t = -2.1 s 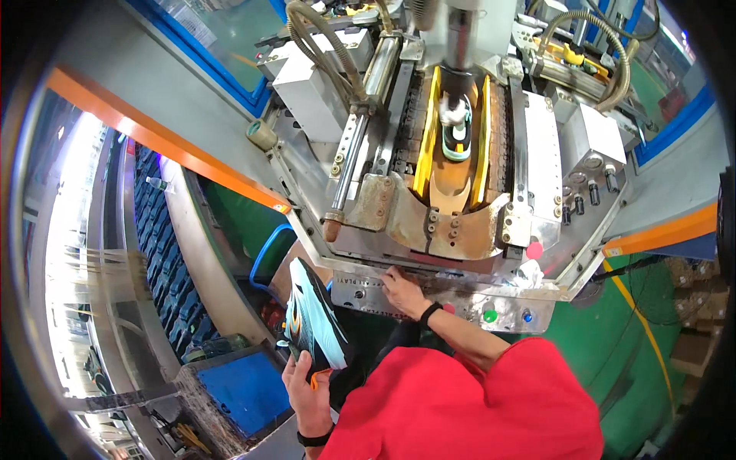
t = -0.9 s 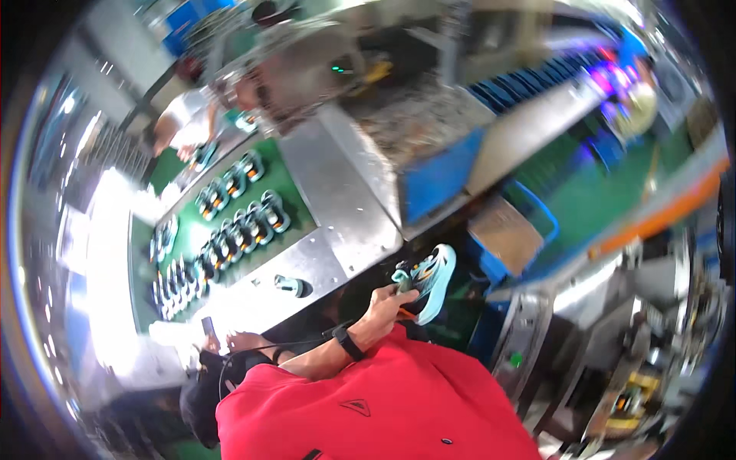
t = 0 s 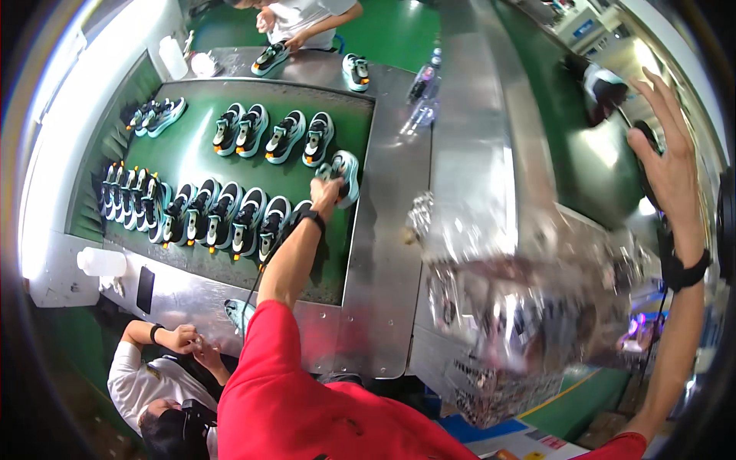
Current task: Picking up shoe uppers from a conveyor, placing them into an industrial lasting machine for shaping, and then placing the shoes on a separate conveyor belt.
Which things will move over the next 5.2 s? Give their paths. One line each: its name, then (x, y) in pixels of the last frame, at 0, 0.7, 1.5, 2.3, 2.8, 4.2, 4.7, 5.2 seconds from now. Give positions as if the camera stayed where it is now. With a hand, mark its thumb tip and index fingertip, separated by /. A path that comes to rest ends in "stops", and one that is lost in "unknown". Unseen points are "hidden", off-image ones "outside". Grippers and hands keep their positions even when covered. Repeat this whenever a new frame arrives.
turquoise and black sneaker: (339, 178) (323, 144) stops
turquoise and black sneaker: (598, 92) (651, 143) outside outside outside outside outside hidden
turquoise and black sneaker: hidden hidden outside outside outside outside outside (371, 427)
left hand: (342, 183)/(333, 184) (424, 363)/(426, 367) outside outside outside outside outside (352, 376)/(349, 370)
right hand: (634, 127)/(639, 84) (693, 178)/(692, 162) outside outside outside unknown

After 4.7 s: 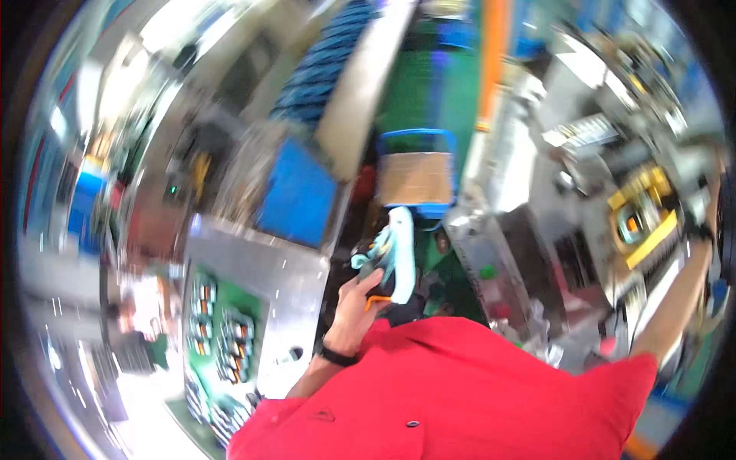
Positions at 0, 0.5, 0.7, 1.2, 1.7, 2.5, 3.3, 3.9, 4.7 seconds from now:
turquoise and black sneaker: (391, 258) (249, 316) (220, 304) (189, 286) (186, 298) stops
turquoise and black sneaker: hidden (116, 173) (116, 173) (116, 185) (107, 165) (429, 181) (613, 385) (619, 225) (618, 220)
turquoise and black sneaker: hidden hidden hidden hidden hidden (626, 257) (632, 214) (570, 178) (474, 211)
left hand: (375, 273)/(381, 271) (279, 312)/(284, 311) (245, 302)/(249, 304) (210, 281)/(212, 286) (262, 270)/(267, 264) (398, 199)/(424, 177) (617, 231)/(615, 208) (500, 206)/(505, 193) (416, 219)/(417, 218)

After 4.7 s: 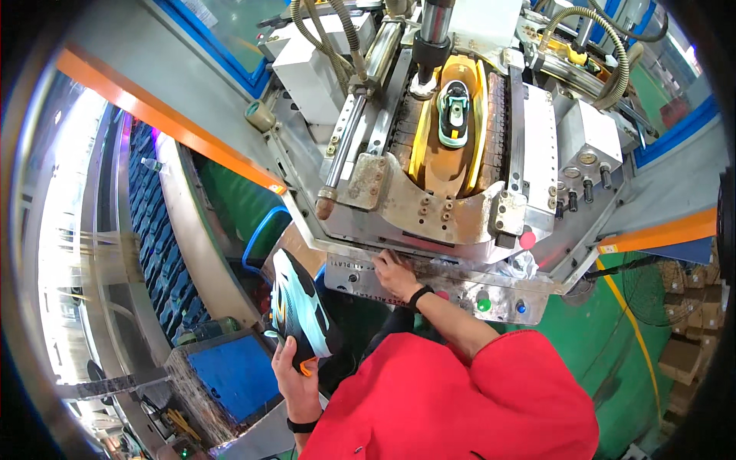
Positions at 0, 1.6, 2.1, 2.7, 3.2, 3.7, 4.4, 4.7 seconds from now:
turquoise and black sneaker: (299, 310) (323, 444) (314, 456) (314, 459) stops
turquoise and black sneaker: hidden (107, 387) (107, 387) (124, 427) (121, 443) (162, 399) (544, 248) (593, 258)
turquoise and black sneaker: hidden hidden hidden hidden hidden (453, 124) (453, 124) (452, 109)
left hand: (288, 338)/(290, 332) (325, 437)/(328, 435) (320, 444)/(326, 454) (317, 448)/(324, 457) (282, 450)/(279, 450) (179, 427)/(166, 407) (457, 151)/(439, 146) (463, 128)/(435, 108)
right hand: (376, 272)/(375, 262) (280, 72)/(283, 52) (123, 436)/(119, 437) (145, 456)/(131, 451) unknown

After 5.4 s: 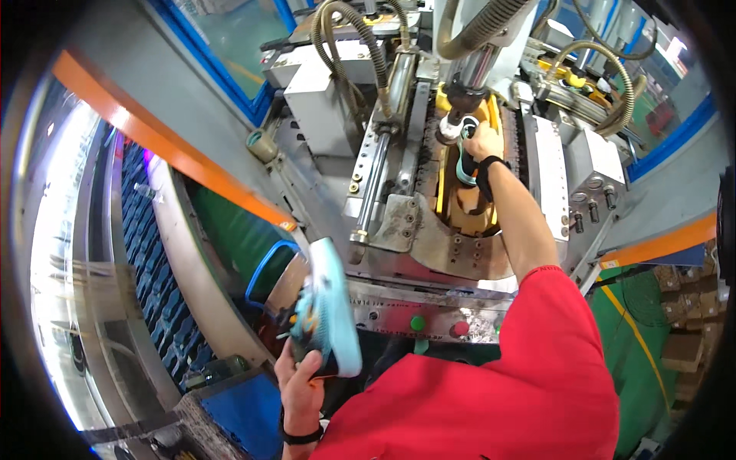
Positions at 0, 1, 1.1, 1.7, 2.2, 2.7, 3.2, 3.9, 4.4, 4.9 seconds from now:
turquoise and black sneaker: (468, 152) (487, 169) (487, 169) (487, 169) hidden hidden hidden hidden hidden hidden
turquoise and black sneaker: (322, 310) (333, 366) (332, 365) (337, 391) (335, 458) outside outside stops
turquoise and black sneaker: hidden hidden hidden hidden outside outside (132, 457) outside (463, 318) (594, 277)
turquoise and black sneaker: hidden hidden hidden hidden hidden hidden hidden (486, 179) (486, 179) (469, 140)
left hand: (317, 351)/(309, 324) (329, 392)/(332, 384) (324, 388)/(328, 379) (338, 410)/(342, 402) (338, 458)/(341, 455) outside outside outside (453, 343)/(421, 298) (481, 159)/(448, 142)
right hand: (467, 139)/(481, 131) (424, 257)/(430, 239) (509, 95)/(530, 76) outside (269, 96)/(266, 74) (101, 408)/(91, 408) (109, 419)/(101, 408) outside (470, 327)/(480, 279) (603, 298)/(616, 275)

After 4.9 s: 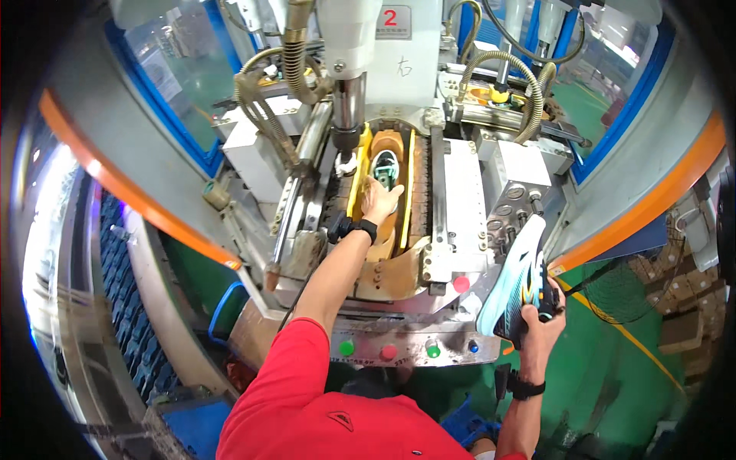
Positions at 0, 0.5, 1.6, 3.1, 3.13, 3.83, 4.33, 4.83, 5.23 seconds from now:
turquoise and black sneaker: (521, 285) (438, 173) (378, 190) hidden hidden hidden hidden hidden hidden
turquoise and black sneaker: (384, 172) (364, 234) (293, 456) outside outside hidden hidden hidden hidden
turquoise and black sneaker: hidden hidden hidden hidden hidden outside (387, 308) (519, 280) (437, 178)
turquoise and black sneaker: hidden hidden hidden hidden hidden hidden (439, 234) (393, 176) (350, 238)
left hand: (399, 189)/(369, 178) (366, 249)/(368, 246) (304, 454)/(306, 449) outside outside outside/(201, 454) (354, 326)/(344, 292) (407, 193)/(383, 182) (351, 254)/(354, 249)
right hand: (528, 305)/(546, 278) (448, 172)/(462, 161) (339, 319)/(334, 317) unknown

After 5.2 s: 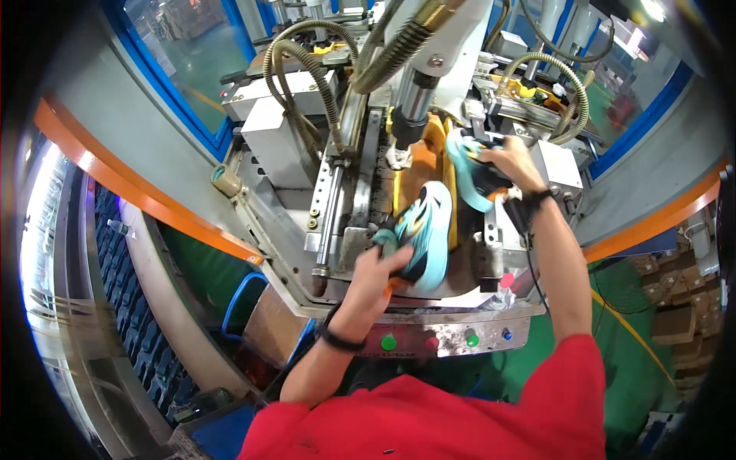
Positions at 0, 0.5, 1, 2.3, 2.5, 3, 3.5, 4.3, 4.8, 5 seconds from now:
turquoise and black sneaker: (477, 169) (407, 168) (423, 180) hidden hidden hidden hidden hidden hidden hidden
turquoise and black sneaker: (421, 238) (270, 400) (328, 458) outside hidden hidden hidden hidden hidden hidden
turquoise and black sneaker: hidden hidden hidden hidden hidden hidden (336, 391) (565, 271) (438, 172) (420, 171)
turquoise and black sneaker: hidden hidden hidden hidden hidden hidden (528, 289) (427, 159) (362, 287) (270, 342)
left hand: (409, 251)/(407, 245) (282, 418)/(273, 407) (336, 447)/(338, 440) outside outside outside (329, 408)/(306, 371) (433, 178)/(414, 168) (360, 319)/(356, 298) (287, 384)/(276, 360)
right hand: (485, 155)/(499, 149) (408, 167)/(416, 152) (370, 308)/(365, 304) unknown

